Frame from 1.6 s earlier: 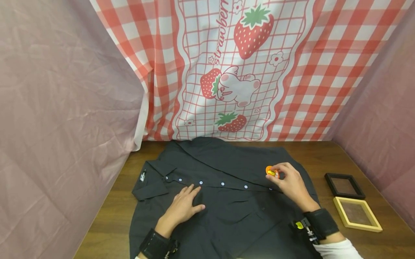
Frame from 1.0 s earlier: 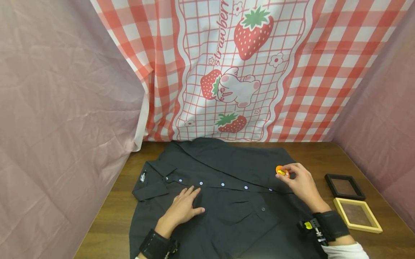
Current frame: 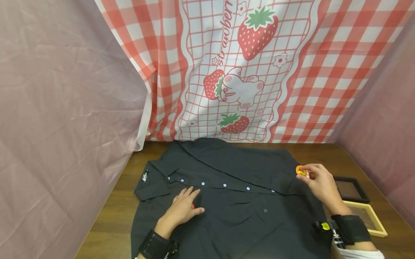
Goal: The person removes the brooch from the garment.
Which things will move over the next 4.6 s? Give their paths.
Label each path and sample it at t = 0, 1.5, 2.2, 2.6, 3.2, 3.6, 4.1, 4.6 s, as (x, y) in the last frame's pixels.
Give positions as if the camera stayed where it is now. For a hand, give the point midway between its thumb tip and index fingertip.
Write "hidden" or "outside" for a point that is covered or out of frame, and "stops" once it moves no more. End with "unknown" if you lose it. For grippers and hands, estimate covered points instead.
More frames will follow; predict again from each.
round orange badge with yellow figure: (302, 171) (330, 170) (339, 174) (342, 178) (343, 182) (341, 186) stops
right hand: (301, 172) (329, 169) (339, 175) (342, 178) (345, 182) (345, 186) (344, 189) (347, 188)

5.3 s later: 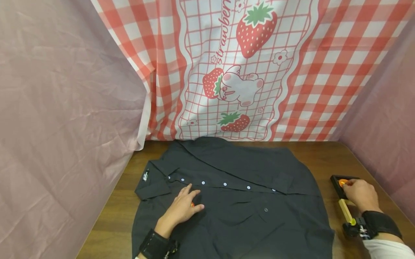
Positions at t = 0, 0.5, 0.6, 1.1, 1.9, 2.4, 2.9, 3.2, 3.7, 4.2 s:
right hand: (349, 185) (347, 180) (346, 178) (343, 171) (335, 168) (329, 168) (327, 168) (327, 168) (323, 168) (313, 169)

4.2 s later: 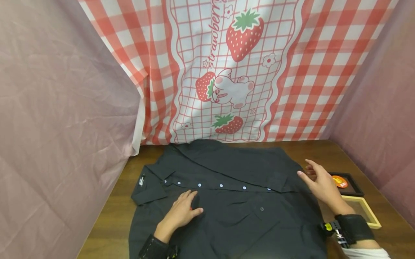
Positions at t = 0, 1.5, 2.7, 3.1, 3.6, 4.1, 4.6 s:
right hand: (305, 166) (292, 165) (280, 166) (275, 168) (266, 172) (259, 174) (253, 178)

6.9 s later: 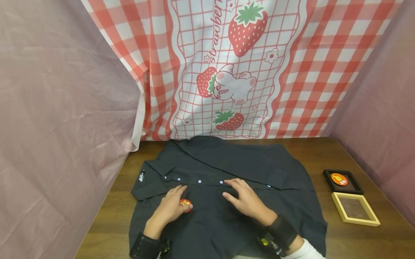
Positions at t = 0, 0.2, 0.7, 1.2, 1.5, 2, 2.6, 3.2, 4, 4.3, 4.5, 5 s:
left hand: (194, 196) (193, 196) (190, 197) (190, 197) (189, 198) (190, 199) (188, 200) (189, 203) (188, 205) (187, 205) stops
right hand: (228, 187) (226, 186) (220, 185) (215, 188) (210, 189) (206, 192) (201, 195) (196, 198) (189, 205) (187, 206) stops

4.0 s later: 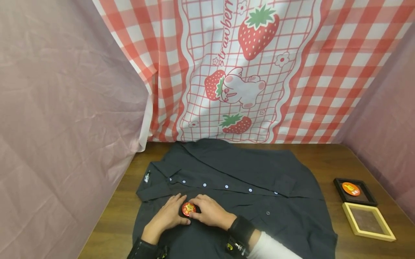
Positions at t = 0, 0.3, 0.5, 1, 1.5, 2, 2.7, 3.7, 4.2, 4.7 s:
round red badge with yellow star: (189, 209) (189, 209) (189, 209) (190, 210) (194, 209) (196, 208) (200, 204) stops
left hand: (192, 208) (192, 208) (191, 209) (188, 208) (188, 208) (191, 208) (192, 207) (194, 204) (196, 202) (199, 201)
right hand: (193, 208) (191, 209) (191, 211) (191, 211) (196, 211) (198, 210) (202, 206) stops

